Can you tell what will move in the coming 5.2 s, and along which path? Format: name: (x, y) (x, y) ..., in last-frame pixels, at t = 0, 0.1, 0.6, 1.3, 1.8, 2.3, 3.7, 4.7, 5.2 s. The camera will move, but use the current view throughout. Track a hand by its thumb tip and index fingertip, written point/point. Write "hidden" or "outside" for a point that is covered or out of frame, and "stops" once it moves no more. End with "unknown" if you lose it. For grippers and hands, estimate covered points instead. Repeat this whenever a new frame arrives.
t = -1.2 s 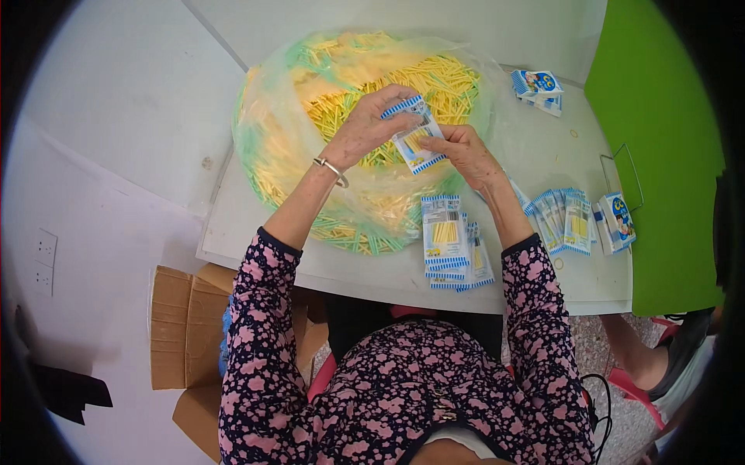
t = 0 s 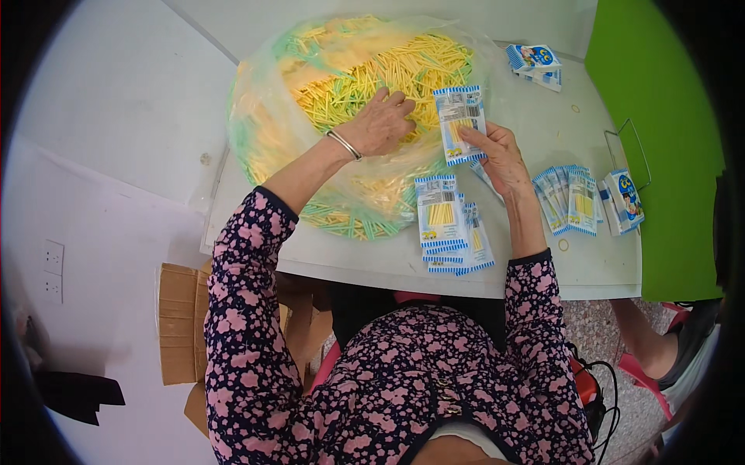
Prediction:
blue-and-white packet with yellow sticks: (461, 124) (460, 125) (456, 130) (444, 146) (435, 162) (444, 154) (450, 143) (437, 211) (437, 214)
small bunch of green sticks: hidden hidden (394, 109) (397, 75) (424, 94) (440, 109) hidden hidden hidden
empty blue-and-white packet: hidden hidden hidden hidden (515, 165) (515, 165) hidden (496, 171) (507, 155)
left hand: (400, 131)/(404, 128) (404, 133)/(402, 133) (375, 116)/(378, 110) (392, 86)/(398, 95) (412, 104)/(413, 106) (430, 118)/(431, 117) (445, 123)/(448, 84) (431, 192)/(436, 165) (455, 164)/(454, 138)
right hand: (464, 131)/(455, 125) (464, 133)/(456, 125) (460, 136)/(452, 131) (451, 149)/(444, 150) (444, 163)/(435, 161) (449, 158)/(439, 153) (458, 144)/(444, 142) (496, 166)/(509, 155) (506, 151)/(510, 139)

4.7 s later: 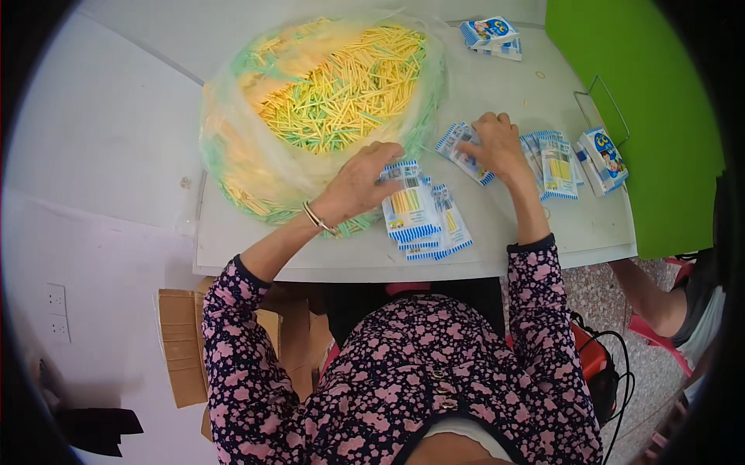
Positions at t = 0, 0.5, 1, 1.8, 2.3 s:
empty blue-and-white packet: (464, 151) (472, 133) (427, 137) (441, 109) (441, 109)
left hand: (398, 182)/(399, 154) (417, 150)/(412, 124) (413, 126)/(412, 125) (337, 86)/(327, 81) (348, 85)/(334, 86)
right hand: (465, 146)/(477, 133) (471, 129)/(474, 116) (434, 132)/(435, 131) (451, 107)/(451, 120) (450, 109)/(452, 123)

